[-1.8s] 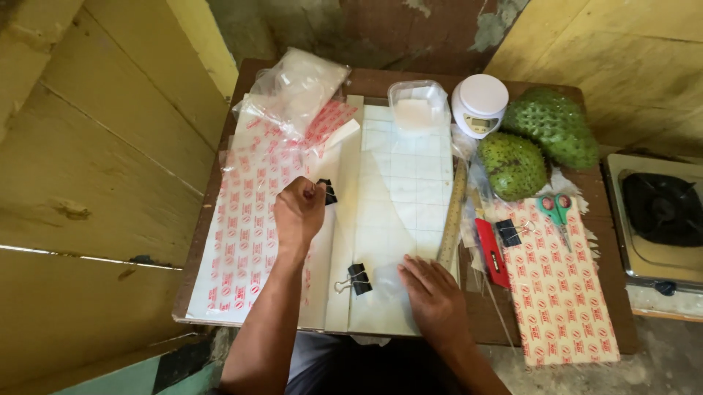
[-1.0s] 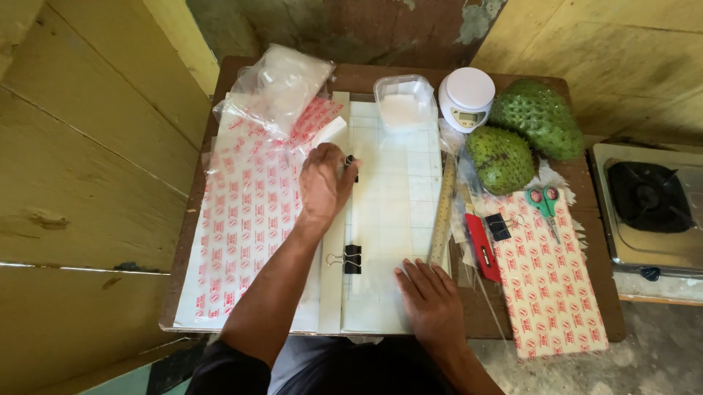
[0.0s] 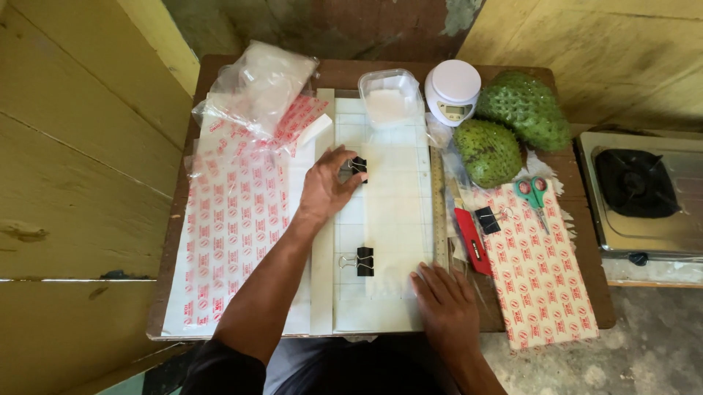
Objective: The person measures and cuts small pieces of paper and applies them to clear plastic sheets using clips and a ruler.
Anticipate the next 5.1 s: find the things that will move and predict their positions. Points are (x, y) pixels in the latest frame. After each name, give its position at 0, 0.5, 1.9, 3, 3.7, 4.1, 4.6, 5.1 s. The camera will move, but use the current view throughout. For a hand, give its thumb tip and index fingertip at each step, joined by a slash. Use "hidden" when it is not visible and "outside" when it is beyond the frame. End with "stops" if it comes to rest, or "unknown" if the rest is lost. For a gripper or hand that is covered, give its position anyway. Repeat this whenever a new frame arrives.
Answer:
stack of clear plastic sheets with two black binder clips: (393, 219) (396, 221) (397, 221) (398, 221) (398, 221) (397, 222) (401, 221) (407, 227)
left hand: (365, 176)/(354, 154) (368, 185)/(357, 154) (369, 190)/(359, 158) (372, 191)/(359, 155) (367, 189)/(358, 158) (366, 190)/(355, 156) (371, 188)/(344, 145) (370, 287)/(356, 223)
right hand: (420, 286)/(414, 278) (420, 293)/(417, 280) (431, 296)/(428, 282) (433, 294)/(428, 281) (434, 294)/(428, 281) (446, 292)/(443, 278) (447, 294)/(445, 276) (440, 300)/(449, 275)

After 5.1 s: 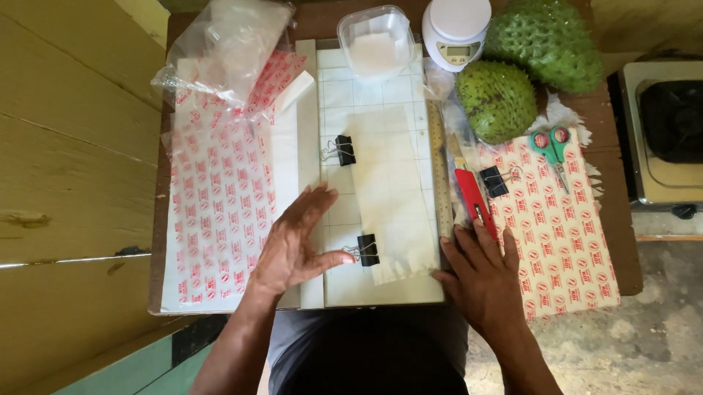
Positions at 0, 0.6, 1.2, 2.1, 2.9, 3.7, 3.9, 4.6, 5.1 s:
steel ruler: (440, 177) (440, 177) (446, 166) (452, 168) (480, 140) (435, 177) (433, 178) (469, 168) (505, 162)
left hand: (353, 261)/(335, 193) (351, 249)/(354, 230) (344, 170)/(328, 128) (349, 152)/(340, 114) (351, 151)/(335, 112) stops
right hand: (435, 269)/(445, 242) (452, 248)/(449, 232) (449, 237)/(458, 221) (465, 222)/(464, 219) (473, 236)/(466, 226) (432, 262)/(434, 248) (430, 262)/(433, 248) (455, 259)/(449, 246) (490, 260)/(522, 226)

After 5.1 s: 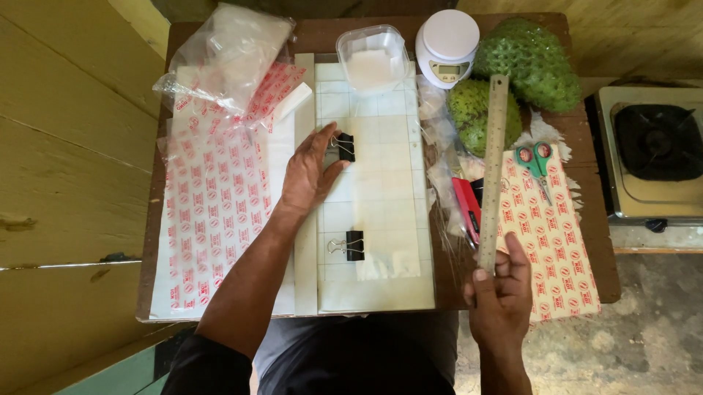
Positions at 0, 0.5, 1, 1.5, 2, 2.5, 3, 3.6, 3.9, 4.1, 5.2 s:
steel ruler: (493, 176) (509, 170) (522, 167) (503, 176) (496, 178) (488, 183) (484, 186) (491, 189) (489, 188) (487, 190) (476, 190)
left hand: (348, 160)/(331, 123) (347, 161)/(333, 125) (350, 160)/(334, 125) (349, 161)/(333, 125) (351, 163)/(331, 123) (351, 160)/(335, 123) (353, 164)/(331, 121) (348, 266)/(335, 209) (345, 269)/(331, 234) (341, 263)/(339, 238) (341, 259)/(341, 250)
right hand: (480, 268)/(509, 236) (486, 276)/(504, 252) (490, 283)/(505, 251) (478, 286)/(487, 241) (479, 288)/(489, 246) (477, 293)/(492, 253) (474, 291)/(489, 251) (478, 290)/(492, 251) (476, 291)/(493, 251) (475, 293)/(491, 252) (466, 290)/(481, 249)

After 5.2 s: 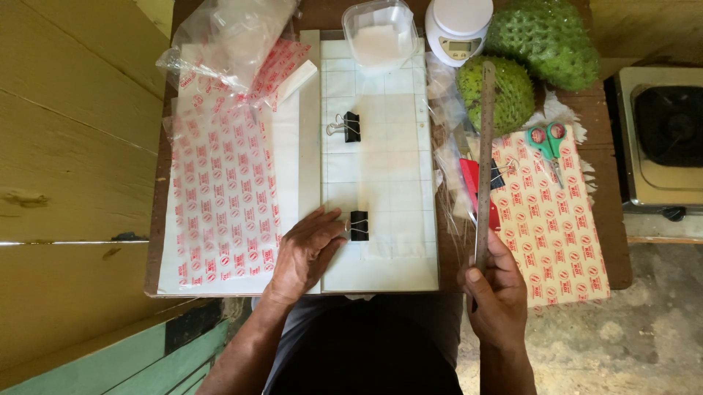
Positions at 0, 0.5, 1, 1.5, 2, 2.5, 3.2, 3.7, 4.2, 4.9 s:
steel ruler: (484, 170) (483, 168) (483, 168) (482, 170) (481, 170) (476, 173) (394, 176) (386, 177) stops
left hand: (345, 238)/(345, 229) (341, 237)/(344, 215) (360, 242)/(351, 208) (358, 241)/(348, 207) (357, 242)/(348, 208) (359, 244)/(348, 207) (355, 190)/(359, 174) (355, 172)/(365, 179) (354, 165)/(368, 169) (358, 166)/(365, 176)
right hand: (471, 272)/(488, 231) (470, 269)/(486, 228) (471, 270)/(488, 228) (471, 271)/(486, 229) (470, 270)/(486, 229) (463, 265)/(481, 228) (402, 241)/(415, 204) (379, 263)/(399, 209) (374, 266)/(390, 228) (376, 270)/(388, 239)

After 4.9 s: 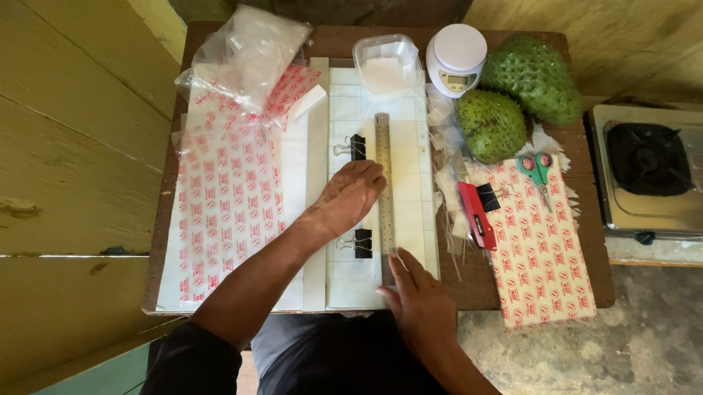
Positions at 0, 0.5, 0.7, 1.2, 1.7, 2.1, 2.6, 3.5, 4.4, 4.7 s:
stack of clear plastic sheets with two black binder clips: (395, 197) (395, 197) (395, 197) (395, 197) (395, 197) (395, 197) (395, 197) (394, 197) (395, 182) (395, 183)
left hand: (364, 185)/(370, 195) (382, 209)/(377, 191) (386, 224)/(376, 192) (377, 216)/(373, 200) (371, 204)/(370, 200) (369, 201)/(371, 199) (368, 199)/(369, 201) (361, 161)/(360, 130) (360, 145)/(358, 115) (362, 145)/(358, 116)
right hand: (380, 286)/(392, 256) (412, 276)/(412, 264) (408, 276)/(407, 266) (395, 283)/(398, 277) (385, 295)/(385, 285) (385, 300)/(385, 292) (390, 298)/(388, 287) (383, 286)/(388, 269) (431, 267)/(430, 258) (429, 269)/(425, 258)

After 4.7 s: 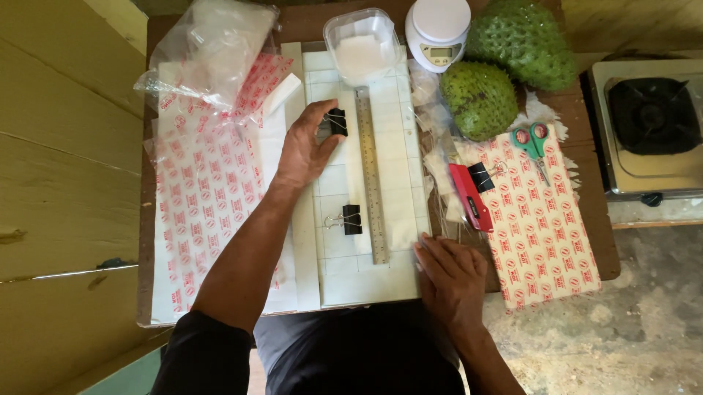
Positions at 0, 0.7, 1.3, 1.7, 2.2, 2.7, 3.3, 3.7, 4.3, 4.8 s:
left hand: (342, 132)/(335, 102) (344, 133)/(335, 103) (343, 133)/(335, 102) (343, 134)/(333, 100) (333, 140)/(330, 100) (356, 170)/(367, 161) (349, 166)/(361, 164) (348, 163)/(356, 166) (346, 166)/(359, 165) (353, 164)/(358, 165)
right hand: (422, 258)/(416, 247) (418, 257)/(413, 248) (419, 258)/(413, 248) (425, 260)/(417, 247) (399, 265)/(398, 251) (377, 266)/(381, 251) (378, 264)/(375, 252) (378, 264)/(375, 252) (378, 264)/(376, 253) (396, 260)/(395, 259)

